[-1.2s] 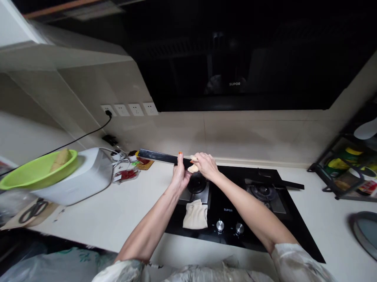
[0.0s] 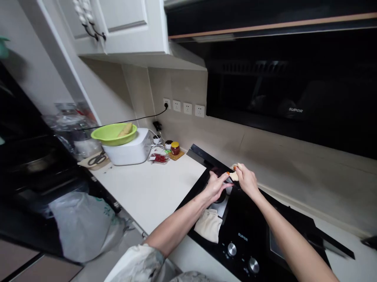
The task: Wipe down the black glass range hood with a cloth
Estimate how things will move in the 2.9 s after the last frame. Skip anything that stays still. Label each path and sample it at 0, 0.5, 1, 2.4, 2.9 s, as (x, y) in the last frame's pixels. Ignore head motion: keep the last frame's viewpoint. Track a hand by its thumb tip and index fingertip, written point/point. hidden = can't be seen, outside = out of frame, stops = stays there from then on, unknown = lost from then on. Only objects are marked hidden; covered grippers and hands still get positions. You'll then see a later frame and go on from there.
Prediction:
small cream cloth: (234, 175) (243, 192) (211, 173) (196, 157) (259, 210)
right hand: (235, 168)/(233, 171) (236, 189)/(237, 186) (203, 170)/(208, 168) (194, 151)/(204, 156) (254, 207)/(261, 209)

